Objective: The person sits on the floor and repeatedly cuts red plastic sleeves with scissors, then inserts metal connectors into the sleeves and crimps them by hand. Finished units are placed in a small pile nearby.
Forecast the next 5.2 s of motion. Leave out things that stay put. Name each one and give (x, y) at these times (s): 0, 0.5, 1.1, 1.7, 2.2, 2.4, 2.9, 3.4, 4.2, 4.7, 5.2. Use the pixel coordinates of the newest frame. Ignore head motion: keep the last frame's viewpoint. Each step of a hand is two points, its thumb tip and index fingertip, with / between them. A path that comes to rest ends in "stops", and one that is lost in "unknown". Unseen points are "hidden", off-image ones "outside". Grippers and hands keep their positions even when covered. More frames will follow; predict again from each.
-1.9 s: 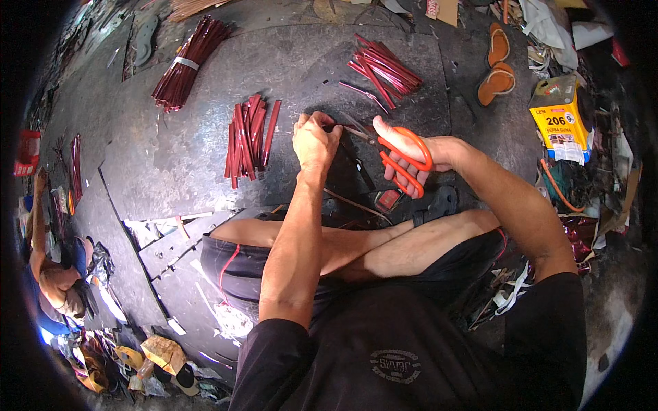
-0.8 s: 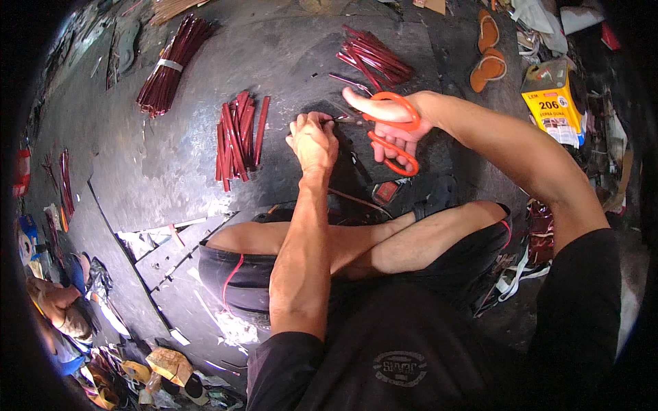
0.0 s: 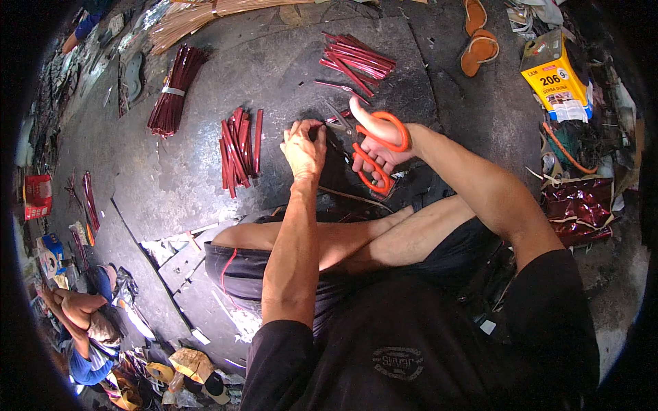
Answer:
orange-handled scissors: (362, 141) (425, 139) (429, 123) stops
red plastic sleeve strip: (326, 122) (317, 122) (173, 284) (223, 287) (273, 220) (299, 215) (331, 126) (304, 130) (312, 143) (312, 128) (340, 174)
left hand: (324, 128)/(318, 125) (307, 125)/(302, 125) (180, 298)/(179, 293) (227, 296)/(227, 297) (260, 231)/(255, 222) (289, 223)/(284, 216) (225, 285)/(220, 285) (229, 277)/(224, 274) (221, 264)/(218, 266) (182, 286)/(184, 283) (311, 177)/(306, 146)
right hand: (355, 100)/(362, 169) (413, 159)/(437, 141) (389, 203)/(377, 170) (320, 226)/(312, 211) (303, 199)/(291, 174) (328, 206)/(318, 199) (363, 132)/(356, 127) (337, 128)/(330, 125) (336, 144)/(333, 138) (342, 139)/(336, 135) (337, 217)/(322, 172)

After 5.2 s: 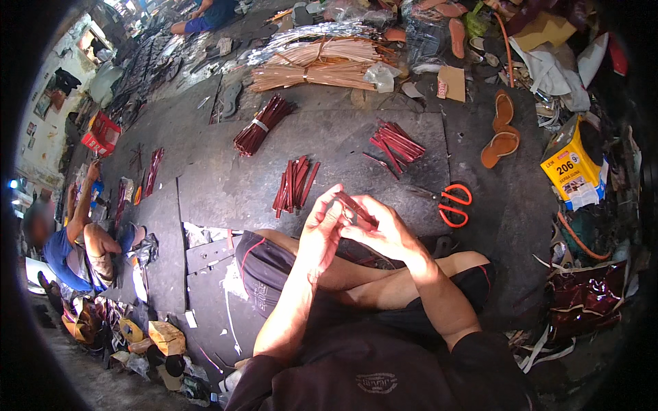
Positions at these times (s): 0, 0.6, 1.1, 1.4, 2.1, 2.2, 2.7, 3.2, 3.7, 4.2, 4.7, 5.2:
red plastic sleeve strip: (356, 209) (352, 216) (358, 219) (351, 228) (353, 228) (353, 229) (353, 234) (355, 224) (344, 211) (343, 214) (340, 220) (341, 208)
small metal connector: hidden hidden hidden hidden hidden hidden hidden (349, 233) (346, 213) (353, 209) (350, 216) (347, 223)
left hand: (336, 205)/(340, 187) (337, 221)/(347, 201) (338, 225)/(349, 199) (346, 231)/(345, 218) (343, 231)/(348, 222) (343, 231)/(349, 222) (344, 238)/(350, 224) (337, 230)/(343, 219) (337, 218)/(339, 212) (333, 216)/(340, 212) (326, 219)/(315, 202) (322, 211)/(323, 203)
right hand: (344, 233)/(344, 203) (348, 239)/(346, 209) (350, 240)/(346, 214) (354, 242)/(355, 223) (359, 241)/(356, 225) (359, 243)/(358, 227) (362, 239)/(358, 228) (362, 236)/(356, 217) (367, 221)/(361, 211) (363, 215)/(357, 200) (394, 195)/(391, 184) (359, 227)/(355, 222)

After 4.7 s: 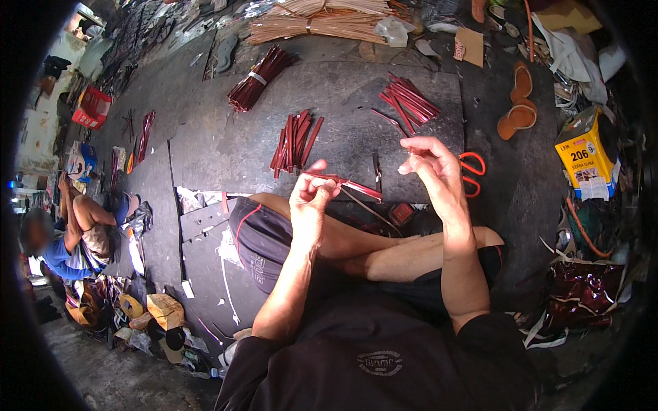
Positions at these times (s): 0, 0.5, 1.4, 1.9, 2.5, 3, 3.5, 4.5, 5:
red plastic sleeve strip: (345, 183) (348, 170) (356, 170) (356, 173) (356, 174) (347, 183) (348, 197) (360, 203) (355, 200)
small metal connector: (359, 181) (356, 189) (356, 181) (358, 181) (356, 181) (352, 187) (353, 202) (366, 205) (358, 203)
left hand: (330, 182)/(318, 162) (327, 174)/(328, 164) (337, 182)/(337, 170) (354, 193)/(338, 174) (353, 193)/(337, 173) (353, 199)/(342, 179) (350, 213)/(341, 185) (355, 210)/(349, 197) (350, 206)/(341, 196)
right hand: (410, 159)/(407, 146) (369, 195)/(365, 189) (370, 184)/(368, 179) (369, 187)/(370, 175) (366, 189)/(366, 179) (365, 193)/(361, 185) (363, 211)/(364, 194) (367, 214)/(371, 197) (369, 208)/(379, 193)

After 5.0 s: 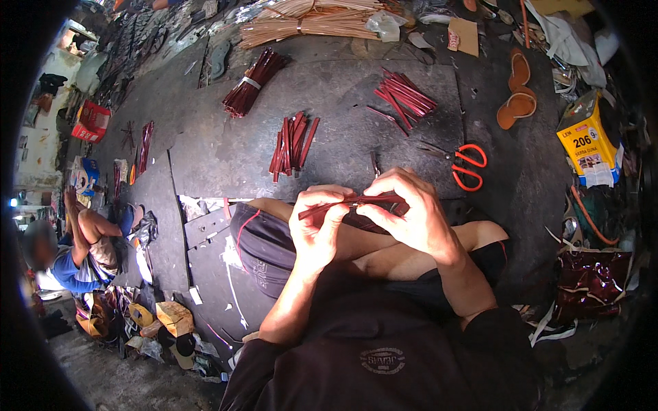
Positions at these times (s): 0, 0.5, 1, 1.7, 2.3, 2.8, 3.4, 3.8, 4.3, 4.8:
red plastic sleeve strip: (352, 201) (352, 211) (349, 197) (355, 215) (358, 205) (352, 204) (348, 203) (342, 195) (341, 185) (343, 178)
small metal connector: (355, 204) (357, 212) (353, 199) (357, 216) (359, 207) (356, 206) (353, 205) (344, 195) (345, 185) (343, 178)
left hand: (347, 208)/(337, 199) (350, 218)/(338, 209) (342, 204)/(334, 190) (342, 210)/(345, 205) (345, 201)/(341, 197) (343, 208)/(335, 204) (319, 203)/(337, 197) (325, 196)/(335, 191) (306, 184)/(328, 172) (292, 183)/(304, 174)
right hand: (366, 209)/(376, 193) (368, 217)/(373, 207) (367, 207)/(371, 195) (370, 217)/(364, 209) (373, 212)/(376, 199) (363, 212)/(372, 200) (368, 212)/(372, 198) (358, 211)/(359, 195) (366, 193)/(369, 180) (385, 178)/(373, 171)

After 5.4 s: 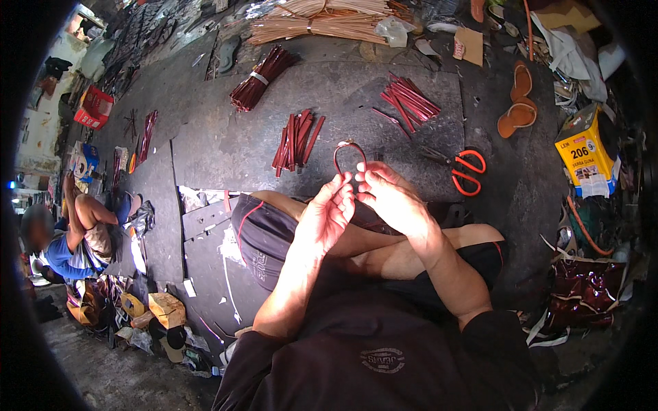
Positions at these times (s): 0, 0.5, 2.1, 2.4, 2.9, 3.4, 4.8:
red plastic sleeve strip: (349, 144) (350, 145) (348, 185) (351, 186) (340, 188) (345, 178) (354, 198)
small metal connector: (347, 142) (346, 144) (348, 182) hidden hidden hidden hidden
left hand: (332, 179)/(345, 177) (337, 182)/(348, 180) (346, 187)/(347, 193) (346, 189)/(347, 186) (339, 186)/(342, 189) (343, 185)/(346, 182) (353, 201)/(346, 196)
right hand: (370, 174)/(360, 168) (372, 173)/(363, 167) (355, 192)/(357, 186) (354, 192)/(357, 186) (353, 194)/(358, 191) (349, 189)/(353, 184) (357, 206)/(359, 196)

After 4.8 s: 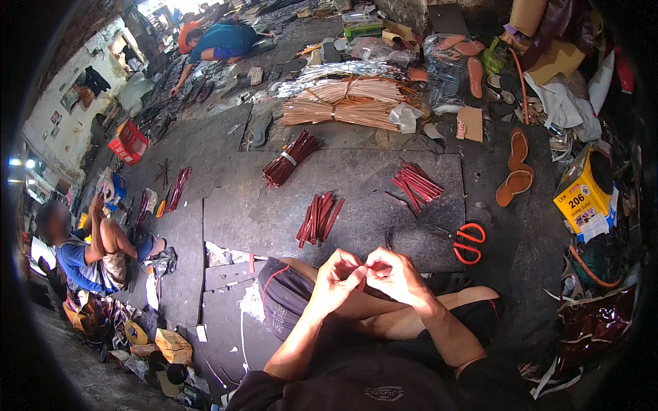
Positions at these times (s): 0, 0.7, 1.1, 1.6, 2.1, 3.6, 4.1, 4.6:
orange-handled scissors: (456, 239) (456, 239) (456, 239) (456, 239) (456, 239) (458, 240) (436, 238) (401, 270)
red plastic sleeve strip: (365, 267) (357, 264) (372, 250) (353, 236) (377, 235) (375, 240) (375, 244) (373, 245)
small metal connector: hidden (359, 264) (375, 260) hidden hidden hidden hidden hidden
left hand: (364, 270)/(358, 266) (350, 261)/(350, 250) (363, 267)/(366, 247) (361, 247)/(357, 241) (363, 233)/(362, 230) (366, 241)/(366, 239) (363, 245)/(361, 241) (364, 246)/(359, 242)
right hand: (367, 274)/(369, 266) (367, 264)/(370, 261) (372, 262)/(379, 256) (403, 228)/(406, 225) (394, 237)/(392, 241) (469, 250)/(471, 236) (430, 249)/(434, 248) (406, 259)/(394, 289)

